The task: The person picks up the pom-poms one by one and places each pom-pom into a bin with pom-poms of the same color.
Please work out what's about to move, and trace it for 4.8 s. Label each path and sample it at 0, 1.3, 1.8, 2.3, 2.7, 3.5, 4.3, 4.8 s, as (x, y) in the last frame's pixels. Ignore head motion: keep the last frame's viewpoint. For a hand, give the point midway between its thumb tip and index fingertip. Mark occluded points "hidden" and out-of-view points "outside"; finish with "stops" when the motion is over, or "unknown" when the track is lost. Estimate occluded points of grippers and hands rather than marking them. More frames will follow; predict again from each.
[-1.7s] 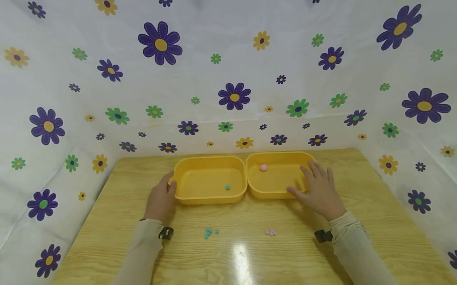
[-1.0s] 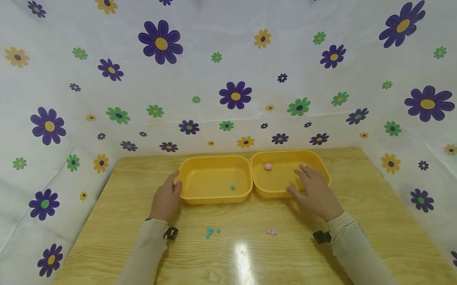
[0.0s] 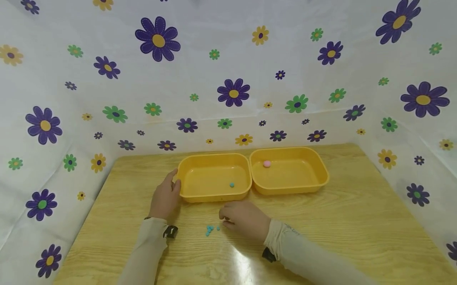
right hand: (225, 220) (238, 192) (244, 186) (240, 184) (231, 176) (221, 160) (221, 177) (221, 173)

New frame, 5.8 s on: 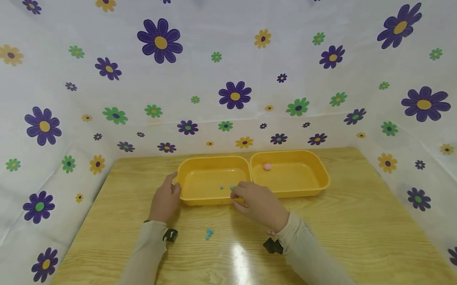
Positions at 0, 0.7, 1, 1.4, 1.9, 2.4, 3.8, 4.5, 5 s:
right hand: (234, 200) (214, 233) (212, 238) (218, 232) (218, 228) (226, 210) (248, 184) (240, 178) (228, 181)

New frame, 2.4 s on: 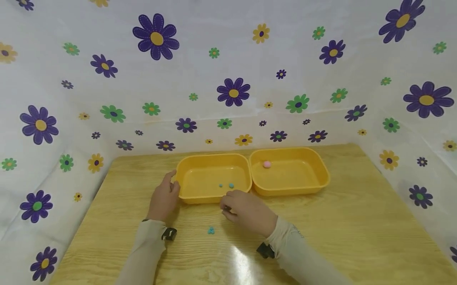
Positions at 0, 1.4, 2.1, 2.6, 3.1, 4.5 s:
right hand: (225, 209) (247, 182) (239, 177) (227, 179) (225, 184) (235, 184)

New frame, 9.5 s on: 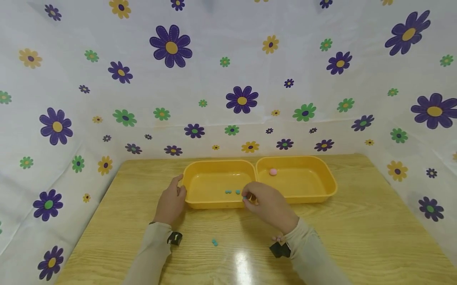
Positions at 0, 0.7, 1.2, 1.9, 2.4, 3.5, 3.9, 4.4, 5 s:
right hand: (244, 197) (260, 187) (259, 187) (261, 187) (260, 188) (254, 186) (245, 183) (228, 188) (227, 191)

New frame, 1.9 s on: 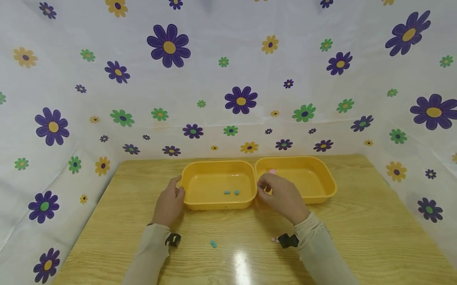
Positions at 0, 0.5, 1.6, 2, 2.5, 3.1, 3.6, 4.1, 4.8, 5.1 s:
right hand: (260, 188) (259, 189) (253, 187) (244, 184) (227, 189) (225, 192) (229, 186) (246, 190) (248, 205) (249, 207)

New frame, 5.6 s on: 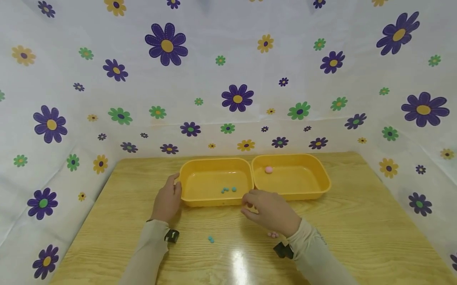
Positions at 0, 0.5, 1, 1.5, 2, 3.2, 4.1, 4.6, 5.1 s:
pair of blue pom-poms: (211, 239) (211, 239) (211, 239) (211, 239) (211, 239) (218, 241) (226, 236) (229, 229) (232, 231)
right hand: (243, 207) (242, 209) (242, 210) (240, 214) (223, 232) (221, 238) (227, 233) stops

